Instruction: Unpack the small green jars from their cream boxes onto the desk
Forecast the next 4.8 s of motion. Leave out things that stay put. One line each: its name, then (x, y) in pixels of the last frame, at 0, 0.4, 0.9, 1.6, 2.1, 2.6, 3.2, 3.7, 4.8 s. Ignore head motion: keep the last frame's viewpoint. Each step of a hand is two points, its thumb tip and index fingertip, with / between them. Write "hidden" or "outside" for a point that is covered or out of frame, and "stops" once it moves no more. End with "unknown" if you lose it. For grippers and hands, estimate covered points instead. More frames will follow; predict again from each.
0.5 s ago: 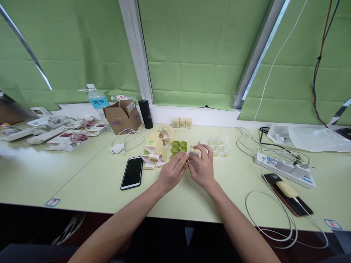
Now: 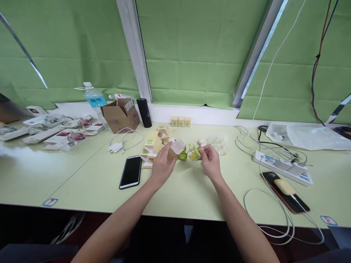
cream box with green label: (175, 149) (174, 148) (182, 139) (193, 144) (190, 146) (187, 145) (189, 151) stops
green jar lid: (192, 155) (188, 168) stops
clear jar base: (197, 153) (188, 173) stops
left hand: (176, 156)/(172, 142) (177, 152)/(168, 140) (175, 135)/(181, 138) (190, 154)/(185, 138) (190, 154)/(184, 139) (188, 156)/(182, 140) (191, 161)/(186, 142) (185, 150)/(187, 144) (187, 155)/(184, 142)
right hand: (199, 149)/(201, 153) (191, 165)/(190, 165) (193, 141)/(190, 140) (197, 141)/(196, 143) (194, 144)/(195, 144) (188, 147)/(194, 145) (196, 141)/(198, 144) (199, 140)/(195, 145) (196, 143)/(194, 145)

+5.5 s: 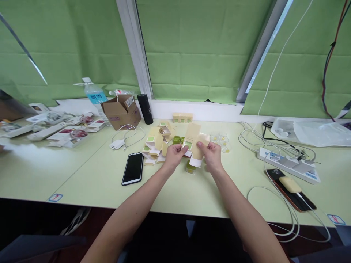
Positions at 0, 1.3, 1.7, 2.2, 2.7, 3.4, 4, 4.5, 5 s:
cream box with green label: (195, 143) (204, 120) (203, 124) (205, 126) stops
green jar lid: (190, 167) (190, 167) (190, 167) (190, 167) (191, 164) (192, 159) (198, 151) (193, 149) (176, 138)
clear jar base: (190, 172) (190, 172) (190, 172) (190, 172) (191, 169) (191, 165) (191, 161) (193, 163) (195, 159)
left hand: (191, 146)/(189, 151) (182, 142)/(181, 142) (183, 145)/(182, 144) (182, 159)/(191, 150) (191, 174)/(191, 165) (194, 167)/(193, 162) (195, 169)/(193, 160) (193, 151)/(192, 143) (178, 139)/(174, 134)
right hand: (197, 141)/(197, 143) (211, 126)/(209, 125) (206, 127)/(206, 126) (220, 131)/(218, 128) (195, 159)/(195, 160) (197, 157)/(194, 160) (202, 147)/(202, 149) (200, 146)/(201, 147) (203, 158)/(199, 162)

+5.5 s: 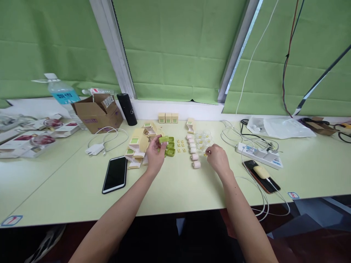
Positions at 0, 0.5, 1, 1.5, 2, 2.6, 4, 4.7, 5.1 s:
green jar lid: (163, 140) (166, 140) (170, 145) (170, 145) (170, 147) hidden (170, 142) stops
pale pink cylindrical insert: hidden hidden (171, 147) (175, 147) (175, 146) (173, 148) (190, 135) (186, 163) (187, 164)
left hand: (167, 141)/(162, 136) (168, 142)/(164, 137) (171, 143)/(169, 145) (170, 145)/(171, 140) (174, 149)/(175, 141) (170, 148)/(175, 143) (172, 148)/(170, 138) stops
right hand: (211, 154)/(206, 157) (197, 142)/(193, 142) (173, 151)/(171, 146) (177, 149)/(174, 143) (177, 149)/(173, 142) (176, 151)/(170, 144) (188, 139)/(191, 134) (188, 167)/(187, 162) (189, 170)/(187, 162)

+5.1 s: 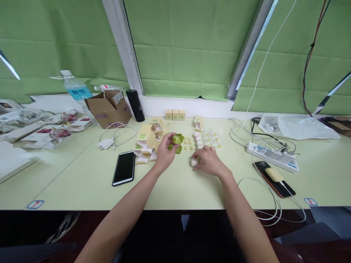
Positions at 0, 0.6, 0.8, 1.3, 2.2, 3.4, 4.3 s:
green jar lid: (178, 139) (180, 139) (181, 139) (186, 144) (186, 145) (183, 145) (184, 149)
left hand: (179, 145)/(176, 134) (180, 145)/(177, 135) (181, 145)/(178, 135) (187, 150)/(180, 136) (180, 143)/(178, 153) (178, 140)/(184, 144) (184, 146)/(184, 151)
right hand: (195, 168)/(193, 160) (200, 144)/(196, 143) (194, 141)/(190, 133) (186, 149)/(185, 138) (182, 155)/(184, 142) (184, 149)/(182, 138) (187, 147)/(182, 148)

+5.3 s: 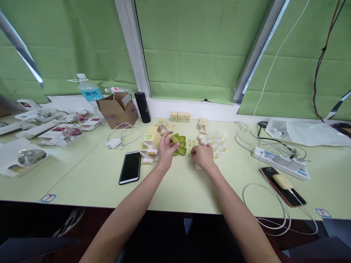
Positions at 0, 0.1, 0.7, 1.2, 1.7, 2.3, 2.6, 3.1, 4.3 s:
green jar lid: (175, 138) (176, 139) (173, 151) (173, 161) stops
cream box with green label: (187, 117) (187, 117) (187, 117) (187, 117) (187, 117) (187, 117) (187, 117) (187, 117) (194, 127)
left hand: (182, 143)/(173, 135) (183, 143)/(174, 135) (180, 155)/(173, 154) (180, 165)/(175, 167) (169, 162)/(171, 167) (157, 147)/(161, 149) (163, 129)/(166, 128) (182, 122)/(184, 114) (193, 132)/(190, 118)
right hand: (197, 155)/(192, 157) (196, 156)/(192, 157) (208, 144)/(205, 144) (204, 146)/(201, 146) (206, 145)/(202, 146) (214, 141)/(210, 140) (191, 175)/(192, 178) (185, 194)/(186, 197) (191, 186)/(187, 186)

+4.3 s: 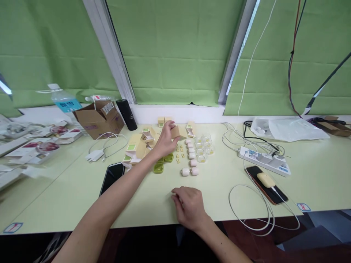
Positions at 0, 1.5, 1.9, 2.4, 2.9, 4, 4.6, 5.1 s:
cream box with green label: (178, 133) (163, 151) (168, 155) (168, 158) (169, 158) (170, 158) (170, 157) (166, 156)
left hand: (178, 138)/(174, 123) (159, 147)/(168, 144) (170, 162)/(168, 149) (165, 163)/(170, 152) (163, 164)/(170, 153) (170, 163)/(169, 153) (168, 162)/(168, 148) (165, 161)/(165, 147)
right hand: (176, 196)/(172, 196) (188, 152)/(184, 150) (182, 154)/(179, 152) (175, 159)/(174, 152) (176, 163)/(173, 147) (186, 150)/(191, 145) (185, 155)/(177, 150) (176, 158)/(178, 164)

